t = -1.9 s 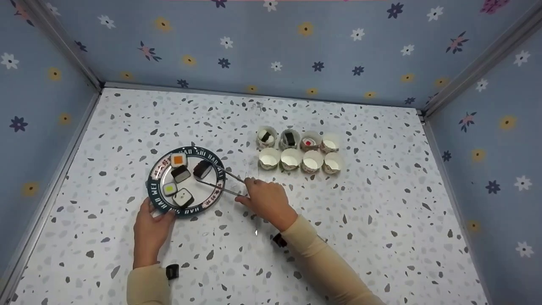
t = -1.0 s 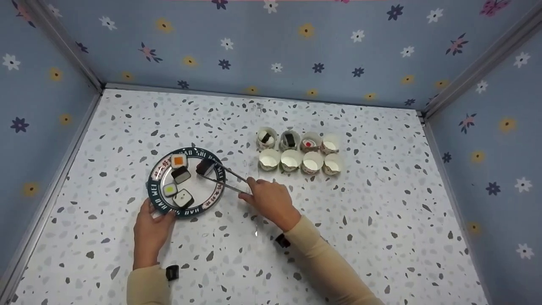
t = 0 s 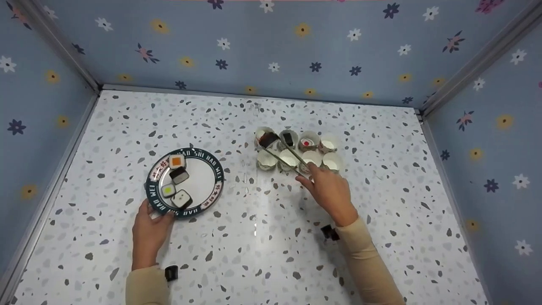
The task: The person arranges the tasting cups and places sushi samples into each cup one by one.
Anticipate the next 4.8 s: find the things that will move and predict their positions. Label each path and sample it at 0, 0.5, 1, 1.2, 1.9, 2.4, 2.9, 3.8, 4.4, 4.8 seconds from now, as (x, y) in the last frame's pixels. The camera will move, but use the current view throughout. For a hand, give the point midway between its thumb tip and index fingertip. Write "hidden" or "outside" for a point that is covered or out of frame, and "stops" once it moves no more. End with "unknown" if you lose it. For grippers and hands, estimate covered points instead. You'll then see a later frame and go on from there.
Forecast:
metal tongs: (290, 159) (322, 157) (346, 158) (346, 160) (347, 161) (338, 164) (286, 173) (210, 186) (200, 186) (201, 186)
dark red-topped sushi piece: (268, 140) (304, 135) (330, 136) (331, 139) stops
right hand: (297, 170) (325, 168) (345, 168) (346, 169) (345, 169) (335, 172) (290, 180) (223, 196) (208, 195) (208, 192)

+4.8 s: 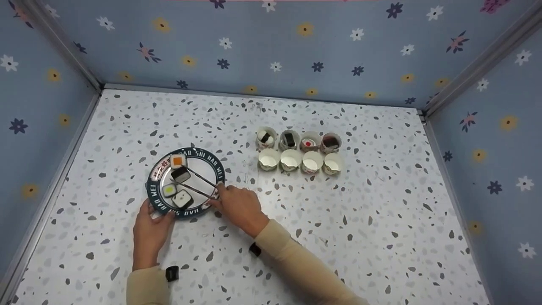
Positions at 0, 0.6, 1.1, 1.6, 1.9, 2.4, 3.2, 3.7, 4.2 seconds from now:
metal tongs: (202, 186) (226, 185) (272, 174) (289, 174) (289, 174) (289, 175) (229, 196) (215, 210) (213, 211)
seaweed-wrapped sushi piece: (180, 175) (201, 170) (249, 155) (270, 154) (270, 156) stops
right hand: (209, 192) (233, 191) (275, 183) (291, 183) (291, 184) (291, 185) (241, 206) (226, 218) (223, 219)

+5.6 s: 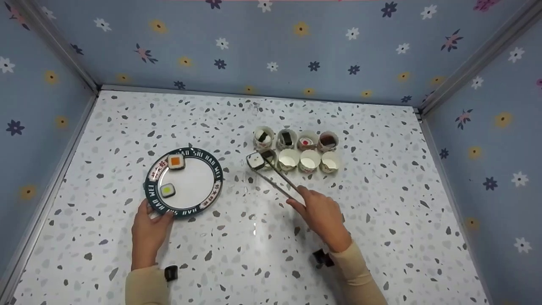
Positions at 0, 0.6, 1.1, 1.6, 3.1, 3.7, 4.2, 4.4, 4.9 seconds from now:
metal tongs: (281, 182) (308, 177) (310, 178) (310, 178) (203, 171) (201, 170) (217, 173) (233, 169) (283, 167)
white sushi roll with small dots: (255, 161) (286, 155) stops
orange-centered sushi roll: (175, 162) (175, 162) (175, 162) (175, 162) (175, 162) (175, 161) (191, 160) (206, 155) (257, 149)
right hand: (286, 193) (310, 192) (313, 191) (311, 191) (215, 178) (212, 179) (230, 180) (244, 178) (291, 177)

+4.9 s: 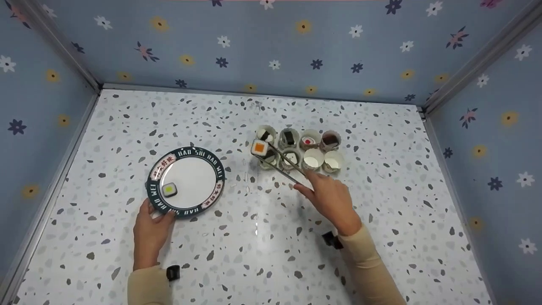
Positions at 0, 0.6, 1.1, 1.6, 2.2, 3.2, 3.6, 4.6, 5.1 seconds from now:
metal tongs: (285, 167) (336, 176) (336, 176) (334, 178) (317, 179) (207, 191) (194, 195) (219, 191) (269, 178)
orange-centered sushi roll: (259, 148) (313, 153) (314, 155) stops
green-centered sushi roll: (169, 190) (169, 190) (169, 190) (169, 190) (169, 190) (169, 190) (169, 190) (190, 181) (242, 161)
right hand: (293, 176) (339, 190) (340, 193) (338, 194) (318, 191) (223, 200) (211, 203) (233, 198) (280, 190)

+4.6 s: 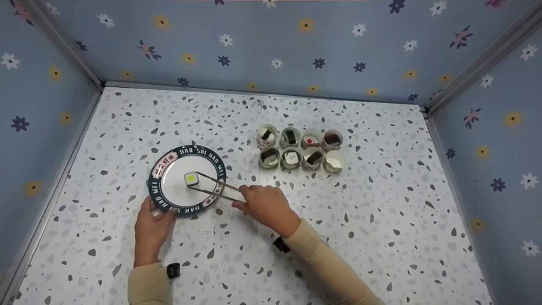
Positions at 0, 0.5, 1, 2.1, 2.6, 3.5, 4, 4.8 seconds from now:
metal tongs: (220, 190) (270, 176) (324, 175) (355, 179) (347, 176) (283, 179) (242, 183) hidden
green-centered sushi roll: (191, 179) (243, 159) (300, 153) (332, 161) stops
right hand: (234, 197) (281, 189) (329, 191) (358, 197) (349, 195) (289, 184) (254, 187) unknown

